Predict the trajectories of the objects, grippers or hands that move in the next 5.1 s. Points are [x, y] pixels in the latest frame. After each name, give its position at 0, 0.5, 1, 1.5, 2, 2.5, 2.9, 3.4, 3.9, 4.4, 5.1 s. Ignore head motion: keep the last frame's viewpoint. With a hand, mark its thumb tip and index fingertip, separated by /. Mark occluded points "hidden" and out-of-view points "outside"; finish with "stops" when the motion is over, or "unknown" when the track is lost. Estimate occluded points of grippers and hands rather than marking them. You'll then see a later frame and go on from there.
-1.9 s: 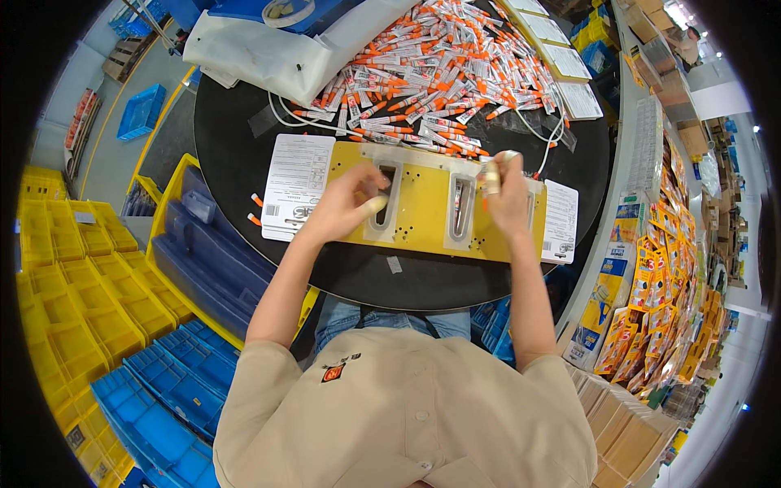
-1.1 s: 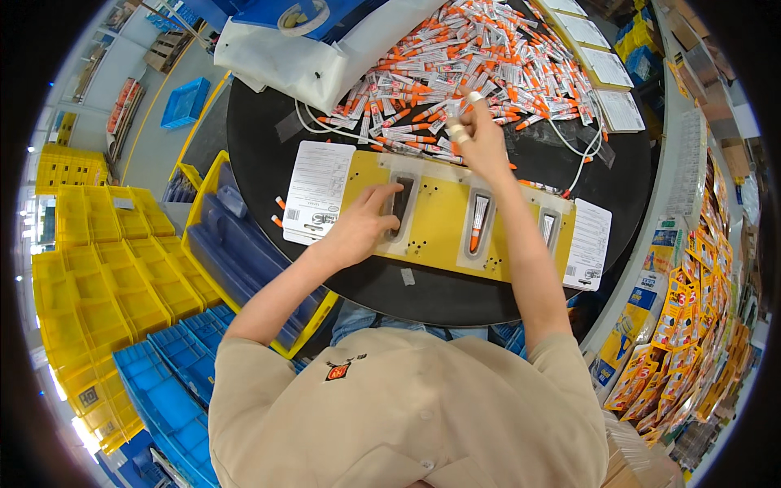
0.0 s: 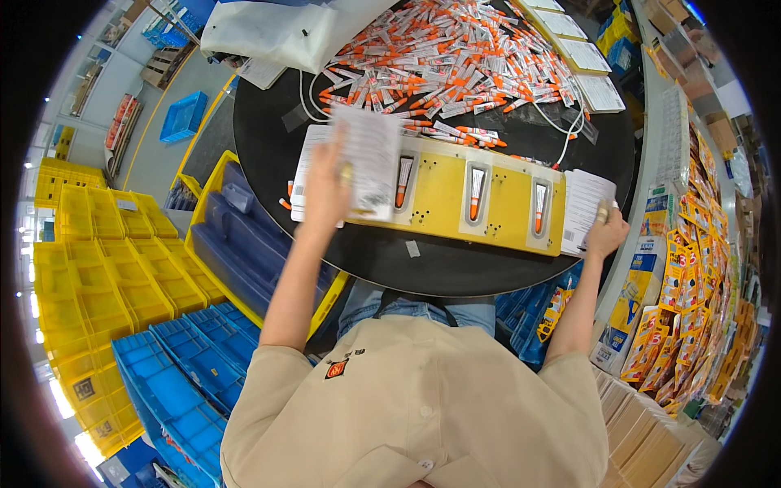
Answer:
round black turntable: [437, 110] [437, 110] [437, 110] [461, 116] [496, 116] [519, 100] [527, 115] stops
yellow three-slot jig: [461, 193] [461, 193] [461, 193] [426, 178] [361, 70] hidden hidden hidden hidden hidden hidden
yellow three-slot jig: [565, 30] [565, 30] [565, 30] [600, 66] [624, 168] [569, 198] stops
white printed backing card: [366, 165] [379, 191] [376, 187] [376, 187] hidden hidden hidden hidden hidden hidden hidden
white printed backing card: hidden [444, 201] [446, 213] [427, 182] [344, 34] hidden hidden hidden hidden hidden hidden
white printed backing card: [591, 210] [495, 197] [500, 213] [500, 213] [500, 213] hidden hidden hidden hidden hidden hidden
carded glue blister packs: hidden hidden hidden hidden [644, 152] [644, 152] [598, 208] [459, 187] [726, 326] hidden hidden
stack of clear plastic blisters: hidden hidden hidden hidden hidden hidden hidden [409, 175] [613, 219] [603, 209] [552, 191]
orange-capped glue tube: hidden hidden hidden hidden hidden hidden hidden hidden hidden [621, 124] [619, 211]
left hand: [342, 170]/[338, 134] [407, 195]/[406, 163] [466, 215]/[467, 169] [423, 171]/[417, 137] [321, 200]/[310, 196] [339, 199]/[330, 197] [330, 203]/[319, 203] [424, 173]/[398, 143] [616, 222]/[610, 207] [612, 208]/[597, 192] [558, 185]/[547, 173]
right hand: [603, 205]/[613, 199] [520, 193]/[534, 171] [593, 195]/[603, 190] [598, 258]/[590, 260] [630, 236]/[636, 243] [593, 267]/[584, 270] [607, 248]/[620, 227] [538, 219]/[529, 205] [710, 279]/[716, 284] [618, 113]/[619, 111] [598, 121]/[601, 127]

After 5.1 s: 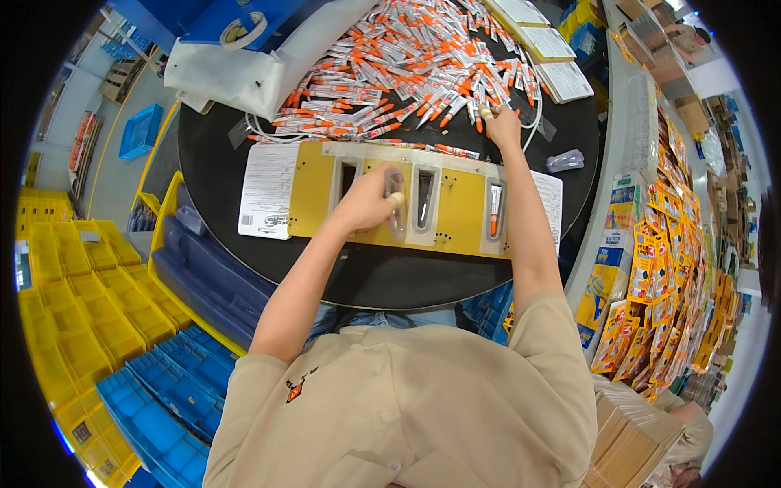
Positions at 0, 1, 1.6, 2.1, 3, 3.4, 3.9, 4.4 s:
yellow three-slot jig: hidden hidden hidden hidden hidden [554, 99] [495, 3] [518, 23]
yellow three-slot jig: [412, 199] [412, 199] [412, 199] [412, 199] [386, 205] [292, 184] [215, 102] hidden
yellow three-slot jig: [531, 24] [531, 24] [531, 24] [531, 24] [543, 39] [523, 95] [481, 194] [403, 205]
orange-capped glue tube: [483, 112] [423, 199] [423, 199] hidden hidden hidden hidden hidden
orange-capped glue tube: hidden [365, 104] [345, 188] [345, 188] hidden hidden hidden hidden
white printed backing card: hidden hidden [267, 189] [287, 182] [307, 192] [307, 192] hidden hidden
white printed backing card: hidden hidden hidden [390, 207] [381, 207] [301, 209] hidden hidden
white printed backing card: hidden [540, 214] [562, 213] [431, 204] [454, 226] hidden hidden hidden
stack of clear plastic blisters: hidden hidden hidden hidden hidden hidden [330, 254] [251, 223]
carded glue blister packs: hidden hidden hidden hidden hidden hidden [543, 181] [481, 220]
left hand: [400, 194]/[388, 183] [368, 116]/[363, 106] [296, 186]/[297, 168] [261, 184]/[252, 174] [393, 233]/[402, 198] [332, 177]/[332, 152] [331, 250]/[332, 245] [247, 200]/[247, 198]
right hand: [482, 108]/[491, 113] [543, 199]/[573, 193] [579, 214]/[587, 212] [456, 194]/[468, 183] [570, 222]/[561, 231] [439, 301]/[429, 305] [549, 238]/[548, 245] [483, 262]/[509, 239]

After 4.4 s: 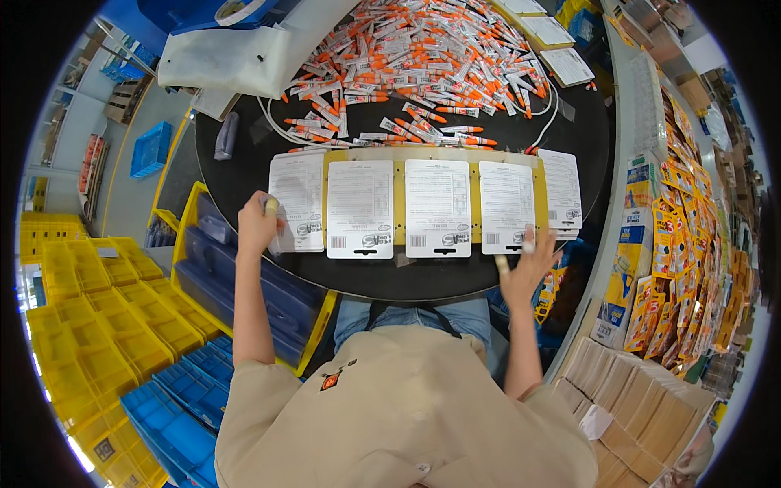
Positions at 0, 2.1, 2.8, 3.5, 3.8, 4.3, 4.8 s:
stack of clear plastic blisters: [278, 226] [421, 195] hidden hidden hidden hidden hidden
orange-capped glue tube: hidden [512, 108] [447, 199] [446, 195] [446, 195] hidden hidden
orange-capped glue tube: hidden hidden hidden [388, 110] [369, 197] [371, 193] hidden
white printed backing card: hidden hidden hidden hidden [289, 198] [286, 190] [351, 205]
white printed backing card: hidden hidden hidden [562, 189] [576, 180] [451, 200] [496, 209]
left hand: [273, 203]/[273, 201] [452, 192]/[424, 179] [360, 186]/[336, 177] [380, 97]/[374, 100] [365, 179]/[358, 161] [263, 181]/[248, 176] [364, 232]/[356, 187]
right hand: [512, 248]/[536, 224] [513, 116]/[516, 116] [453, 190]/[454, 175] [566, 190]/[579, 182] [592, 191]/[599, 193] [472, 191]/[482, 179] [517, 195]/[527, 173]

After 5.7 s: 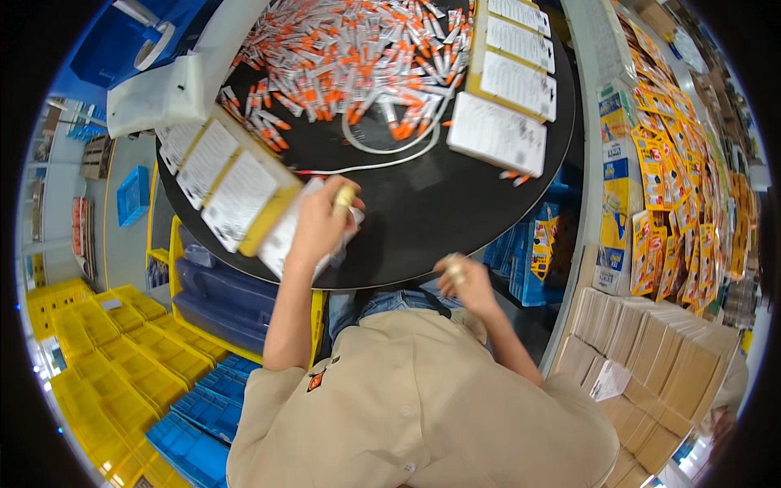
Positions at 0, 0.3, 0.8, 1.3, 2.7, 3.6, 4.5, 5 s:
round black turntable: [372, 116] [367, 105] [361, 102] [354, 105] stops
yellow three-slot jig: [515, 49] [485, 123] [394, 180] [389, 173] stops
yellow three-slot jig: [220, 171] [187, 151] hidden hidden hidden hidden hidden hidden
stack of clear plastic blisters: [339, 226] [357, 261] [260, 219] [213, 246] [410, 177] hidden hidden hidden
carded glue blister packs: hidden [531, 88] [531, 88] [397, 168] hidden hidden hidden hidden
yellow carded glue pack: hidden hidden hidden hidden [542, 62] [542, 62] [553, 74] [649, 140]
orange-capped glue tube: hidden hidden hidden hidden [474, 82] [475, 155] stops
left hand: [349, 192]/[355, 192] [356, 226]/[362, 226] [239, 205]/[242, 210] [183, 217]/[195, 219] [426, 159]/[417, 156] [323, 158]/[311, 139] [308, 203]/[318, 190] [252, 197]/[221, 191]
right hand: [450, 265]/[439, 272] [547, 159]/[564, 162] [494, 225]/[515, 219] [402, 215]/[386, 194] [467, 83]/[466, 70] [396, 150]/[403, 131] [559, 85]/[566, 83] [639, 129]/[650, 136]

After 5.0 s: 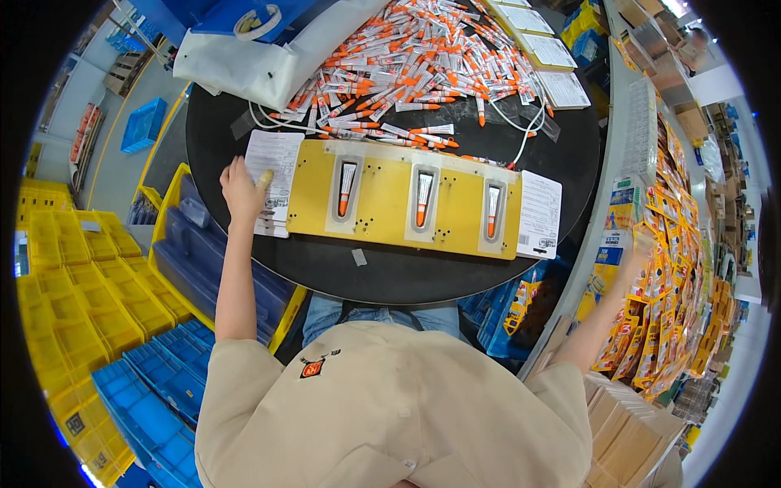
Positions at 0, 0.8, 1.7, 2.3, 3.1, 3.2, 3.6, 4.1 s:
yellow three-slot jig: [409, 198] [409, 198] [397, 188] [246, 102] hidden hidden hidden hidden
yellow three-slot jig: [532, 29] [532, 29] [545, 43] [540, 152] [419, 188] stops
white printed backing card: [273, 174] [331, 198] [294, 165] hidden hidden hidden hidden hidden
white printed backing card: hidden [397, 212] [359, 193] [359, 193] hidden hidden hidden hidden
white printed backing card: [539, 215] [440, 205] [427, 221] [427, 221] hidden hidden hidden hidden
carded glue blister packs: hidden hidden hidden [574, 123] [574, 123] [495, 210] [372, 192] [679, 234]
stack of clear plastic blisters: hidden hidden hidden hidden hidden hidden [209, 253] [416, 214]
left hand: [268, 174]/[239, 157] [352, 204]/[351, 168] [251, 187]/[244, 172] [241, 228]/[240, 228] [249, 218]/[244, 218] [247, 222]/[246, 226] [199, 251]/[189, 242] [425, 209]/[421, 187]
right hand: [641, 225]/[649, 233] [457, 204]/[472, 186] [572, 233]/[568, 246] [550, 238]/[557, 234] [494, 259]/[530, 244] [481, 250]/[492, 216] [387, 235]/[366, 210] [675, 253]/[667, 248]

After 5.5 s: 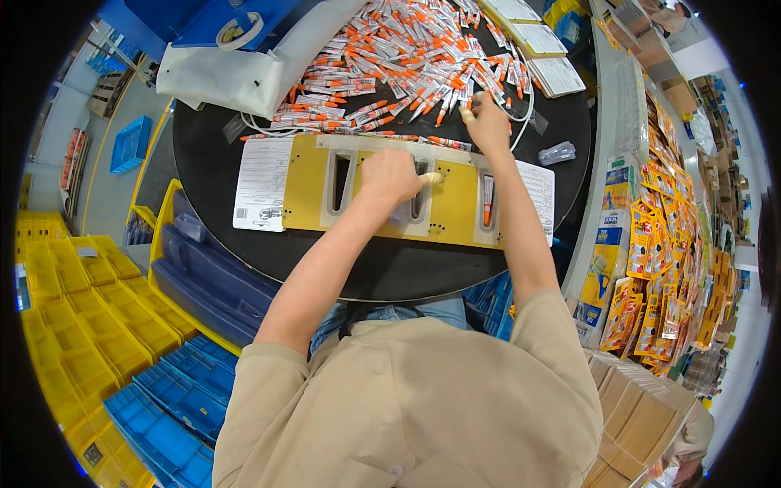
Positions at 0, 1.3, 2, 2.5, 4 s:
yellow three-slot jig: [405, 193] [405, 193] [405, 193] [405, 193] [206, 101]
yellow three-slot jig: [522, 22] [522, 22] [522, 22] [522, 22] [465, 195]
orange-capped glue tube: [469, 104] [417, 193] hidden hidden hidden
orange-capped glue tube: hidden [355, 87] [343, 179] hidden hidden
white printed backing card: hidden hidden [266, 182] [320, 192] hidden
white printed backing card: hidden hidden [421, 208] [394, 202] hidden
white printed backing card: hidden [535, 207] [459, 190] [471, 214] hidden
left hand: [434, 183]/[397, 172] [356, 93]/[350, 91] [257, 176]/[237, 164] [320, 202]/[312, 154] [354, 67]/[331, 58]
right hand: [463, 109]/[474, 102] [540, 202]/[561, 199] [496, 195]/[501, 189] [481, 217]/[493, 191] [547, 226]/[534, 232]

